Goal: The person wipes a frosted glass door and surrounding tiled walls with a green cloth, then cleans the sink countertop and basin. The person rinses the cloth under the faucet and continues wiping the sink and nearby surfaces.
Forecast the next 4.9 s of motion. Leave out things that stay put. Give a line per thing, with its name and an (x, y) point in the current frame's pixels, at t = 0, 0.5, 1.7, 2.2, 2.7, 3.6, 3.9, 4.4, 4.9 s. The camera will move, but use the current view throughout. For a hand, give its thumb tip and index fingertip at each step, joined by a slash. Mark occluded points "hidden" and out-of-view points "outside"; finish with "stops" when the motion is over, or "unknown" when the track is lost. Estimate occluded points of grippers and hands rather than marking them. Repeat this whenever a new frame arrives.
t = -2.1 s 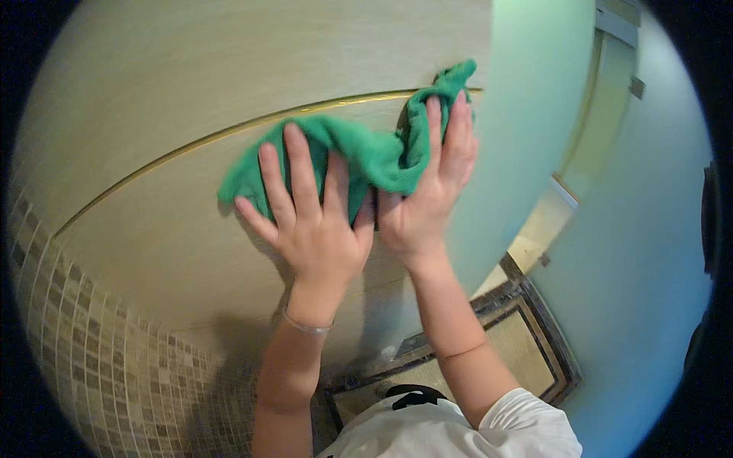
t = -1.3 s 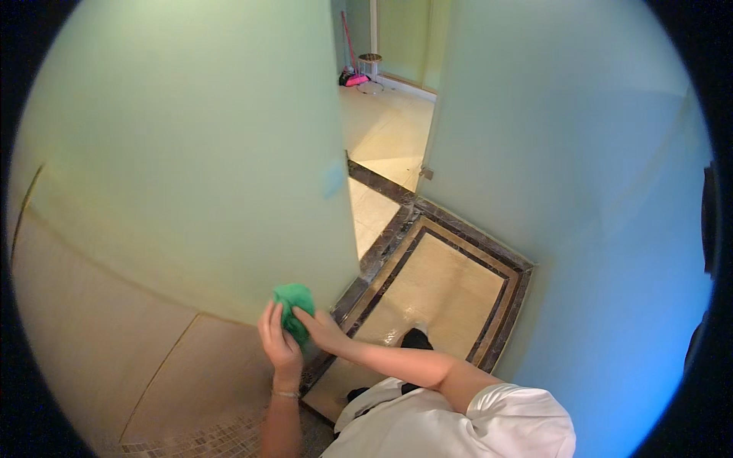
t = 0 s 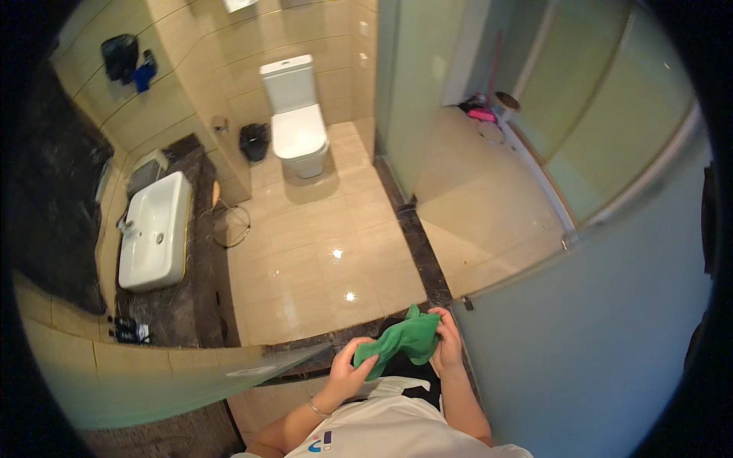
green cloth: (401, 340) (355, 224) (224, 242) (195, 233) (129, 291) hidden hidden hidden hidden
left hand: (376, 357)/(371, 341) (342, 246)/(334, 252) (215, 255)/(212, 260) (235, 234)/(236, 240) (161, 272)/(161, 279) (96, 369)/(90, 378) unknown
right hand: (435, 326)/(431, 312) (379, 191)/(375, 189) (223, 208)/(223, 213) (161, 223)/(161, 229) (129, 295)/(100, 300) unknown

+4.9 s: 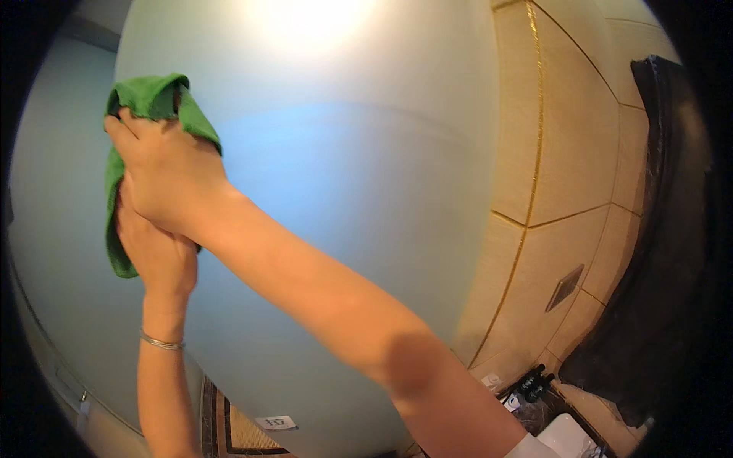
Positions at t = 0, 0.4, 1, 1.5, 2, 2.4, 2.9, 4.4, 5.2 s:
green cloth: (155, 126) (341, 85) (432, 183) (387, 340) (345, 303) (330, 293) (323, 383) (446, 265) (371, 404)
left hand: (185, 193)/(147, 158) (357, 120)/(351, 67) (447, 221)/(454, 177) (381, 364)/(376, 331) (333, 326)/(302, 292) (328, 313)/(311, 271) (324, 404)/(306, 381) (431, 293)/(426, 260) (369, 415)/(364, 400)
right hand: (135, 172)/(121, 123) (340, 62)/(361, 19) (457, 180)/(477, 142) (393, 338)/(399, 314) (350, 302)/(372, 261) (341, 297)/(330, 264) (323, 396)/(315, 380) (448, 265)/(468, 229) (374, 412)/(376, 397)

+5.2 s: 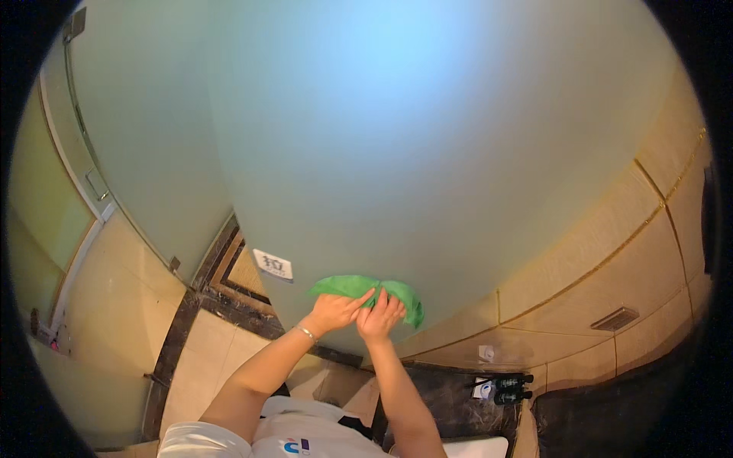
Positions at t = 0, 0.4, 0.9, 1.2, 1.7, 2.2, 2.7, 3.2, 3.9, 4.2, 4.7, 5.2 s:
green cloth: (369, 292) (264, 237) (376, 254) (454, 251) (435, 263) (355, 293) (327, 265) (282, 250) (309, 216) (293, 248) (343, 278) (437, 265)
left hand: (359, 303)/(365, 283) (286, 248)/(260, 229) (374, 272)/(367, 240) (435, 268)/(449, 244) (415, 287)/(429, 268) (338, 305)/(356, 295) (324, 285)/(321, 261) (292, 272)/(268, 240) (292, 247)/(272, 212) (288, 267)/(293, 242) (324, 290)/(343, 273) (416, 283)/(431, 260)
right hand: (365, 303)/(379, 287) (250, 251)/(244, 235) (380, 263)/(390, 242) (464, 255)/(492, 235) (449, 268)/(470, 249) (362, 305)/(367, 290) (322, 274)/(316, 260) (269, 258)/(263, 236) (298, 217)/(308, 194) (299, 264)/(303, 245) (352, 286)/(384, 281) (446, 272)/(482, 259)

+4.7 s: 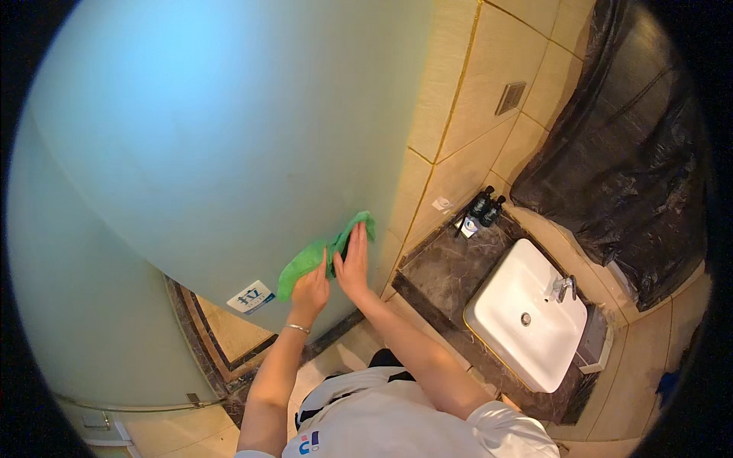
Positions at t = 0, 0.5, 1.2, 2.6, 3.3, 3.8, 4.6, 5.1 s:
green cloth: (326, 252) (379, 174) (372, 229) (294, 298) (281, 314) (313, 299) (349, 268) (364, 239)
left hand: (324, 274)/(322, 248) (377, 200)/(372, 175) (371, 247)/(370, 232) (304, 296)/(289, 298) (297, 313)/(278, 314) (307, 300)/(293, 298) (347, 279)/(347, 264) (362, 242)/(365, 234)
right hand: (338, 250)/(355, 222) (389, 172)/(405, 140) (371, 222)/(388, 203) (301, 293)/(297, 295) (288, 323)/(277, 325) (321, 291)/(325, 281) (349, 272)/(359, 260) (366, 233)/(381, 220)

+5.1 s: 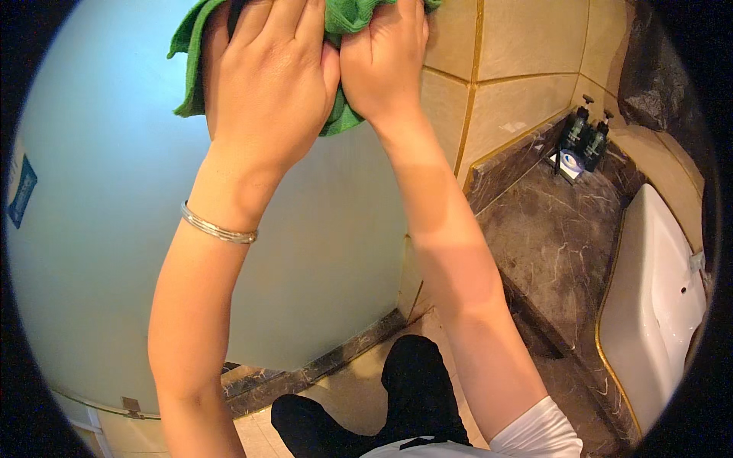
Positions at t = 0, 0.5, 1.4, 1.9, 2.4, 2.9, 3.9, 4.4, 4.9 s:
green cloth: (326, 34) (365, 269) (154, 293) (249, 360) (206, 326) (290, 334) (362, 250) (374, 301) (356, 317)
left hand: (319, 43)/outside (354, 293)/(370, 275) (203, 315)/(171, 300) (278, 346)/(252, 346) (247, 329)/(204, 324) (301, 348)/(284, 334) (356, 280)/(365, 248) (380, 311)/(385, 296) (366, 322)/(369, 312)
right hand: outside (354, 277)/(376, 260) (147, 351)/(110, 319) (254, 375)/(230, 376) (204, 346)/(183, 333) (295, 339)/(278, 329) (371, 253)/(390, 237) (363, 299)/(376, 292) (360, 306)/(369, 300)

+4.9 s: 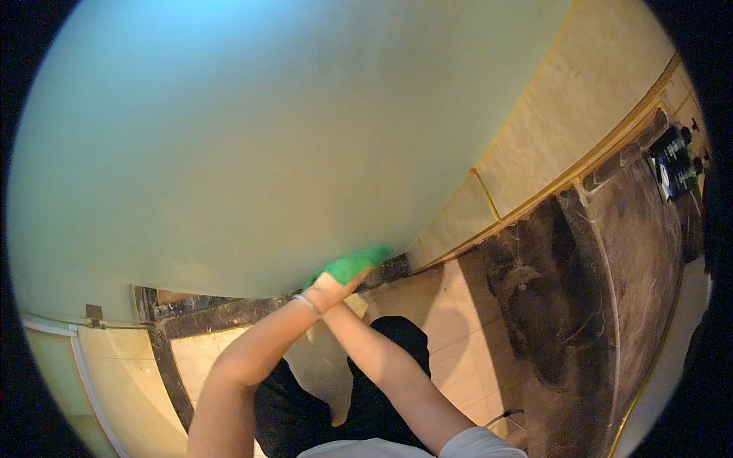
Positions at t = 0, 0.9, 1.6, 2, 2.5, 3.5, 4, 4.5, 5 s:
green cloth: (350, 264) (338, 266) (308, 286) (217, 288) (208, 298) (252, 305) (260, 308) (244, 303) (210, 303)
left hand: (363, 277)/(369, 264) (339, 298)/(337, 271) (322, 311)/(318, 289) (237, 315)/(213, 279) (246, 329)/(226, 297) (257, 334)/(246, 304) (266, 321)/(256, 299) (281, 328)/(253, 294) (253, 339)/(222, 299)
right hand: (360, 251)/(374, 244) (343, 258)/(349, 251) (313, 276)/(328, 261) (215, 310)/(208, 290) (206, 313)/(184, 300) (270, 304)/(250, 294) (273, 316)/(260, 309) (241, 311)/(234, 294) (207, 325)/(195, 294)

